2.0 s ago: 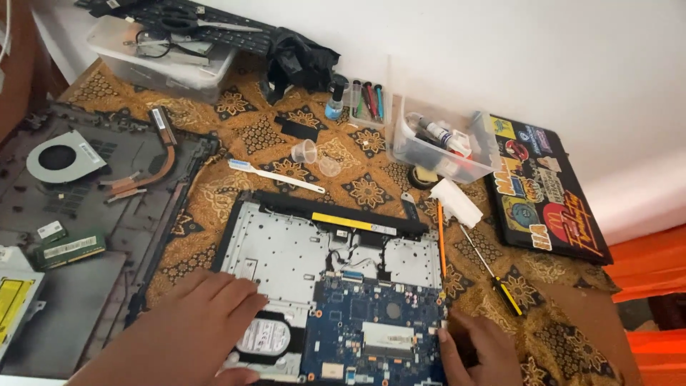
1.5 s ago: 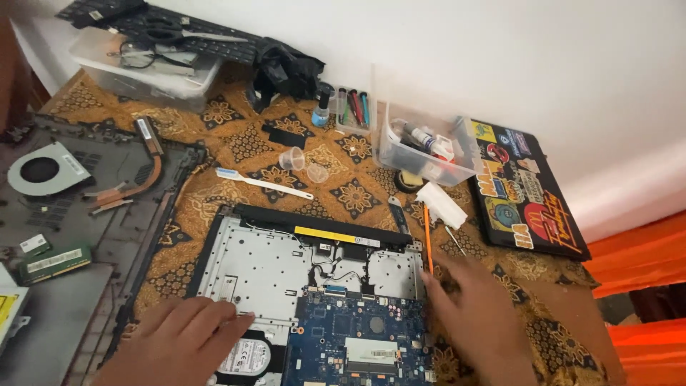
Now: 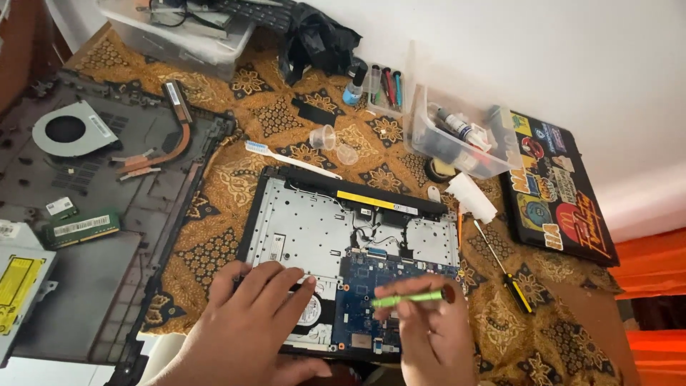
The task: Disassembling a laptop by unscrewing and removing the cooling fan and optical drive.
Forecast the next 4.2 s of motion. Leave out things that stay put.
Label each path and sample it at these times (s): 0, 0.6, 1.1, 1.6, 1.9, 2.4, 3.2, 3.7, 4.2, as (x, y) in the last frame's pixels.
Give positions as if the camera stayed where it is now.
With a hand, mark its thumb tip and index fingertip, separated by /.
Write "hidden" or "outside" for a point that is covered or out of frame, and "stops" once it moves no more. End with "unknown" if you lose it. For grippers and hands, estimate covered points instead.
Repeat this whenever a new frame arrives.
green precision screwdriver: (411, 298) (379, 271) (368, 274) (366, 265) (366, 261) (362, 266) (367, 273) (372, 270) (368, 266)
left hand: (331, 368)/(310, 285) (324, 344)/(310, 287) (324, 344)/(312, 284) (346, 287)/(371, 264) (353, 275)/(360, 276) (351, 284)/(365, 254) (364, 287)/(349, 287) (359, 286)/(349, 281) (358, 289)/(355, 280)
right hand: (402, 296)/(394, 295) (371, 280)/(388, 245) (360, 283)/(364, 247) (363, 272)/(361, 242) (367, 270)/(361, 238) (361, 268)/(355, 257) (362, 282)/(362, 254) (360, 275)/(363, 266) (366, 278)/(360, 268)

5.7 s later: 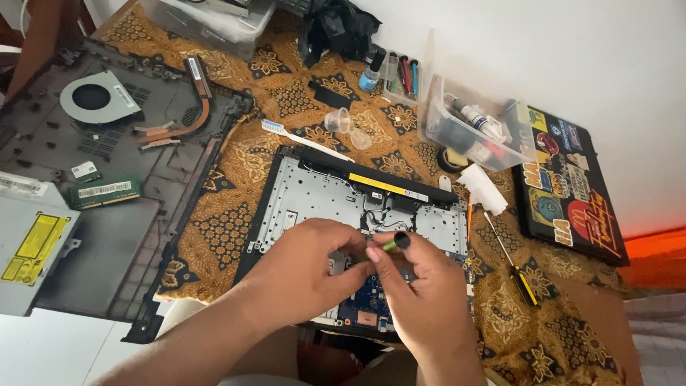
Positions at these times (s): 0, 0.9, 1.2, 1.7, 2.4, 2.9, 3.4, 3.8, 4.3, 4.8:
green precision screwdriver: (386, 247) (362, 265) (359, 266) (353, 268) (394, 249) (388, 250) (373, 257) (368, 257) (377, 249) (390, 250)
left hand: (372, 264)/(364, 266) (346, 314)/(336, 266) (346, 314)/(334, 267) (345, 314)/(334, 269) (346, 313)/(333, 271) (345, 314)/(335, 267) (345, 315)/(335, 268) (366, 266)/(354, 276) (365, 262)/(366, 268) (344, 241)/(366, 245)
right hand: (376, 251)/(374, 241) (357, 270)/(349, 266) (355, 266)/(349, 266) (361, 269)/(346, 264) (379, 254)/(388, 227) (378, 258)/(397, 225) (369, 267)/(366, 242) (379, 261)/(365, 231) (381, 250)/(369, 219) (395, 251)/(391, 241)

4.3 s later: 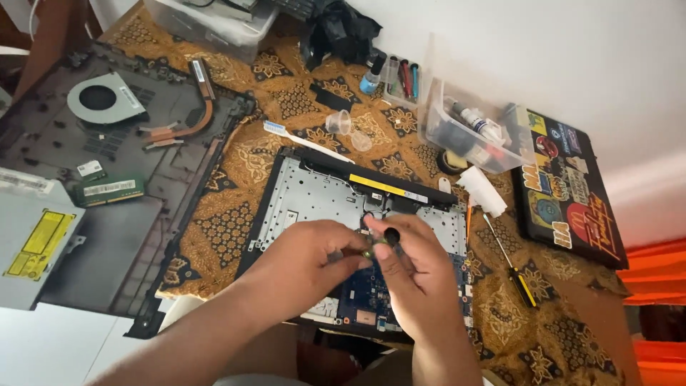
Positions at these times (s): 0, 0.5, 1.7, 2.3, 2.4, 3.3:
green precision screwdriver: (376, 247) (389, 248) (512, 265) (505, 274) (507, 275) (373, 303)
left hand: (364, 260)/(366, 266) (343, 238)/(365, 244) (355, 253)/(358, 258) (333, 125)/(340, 121) (329, 121)/(346, 125) (323, 323)/(338, 251)
right hand: (380, 247)/(369, 218) (393, 249)/(390, 239) (536, 259)/(528, 262) (521, 267)/(519, 263) (526, 268)/(525, 264) (375, 309)/(398, 280)

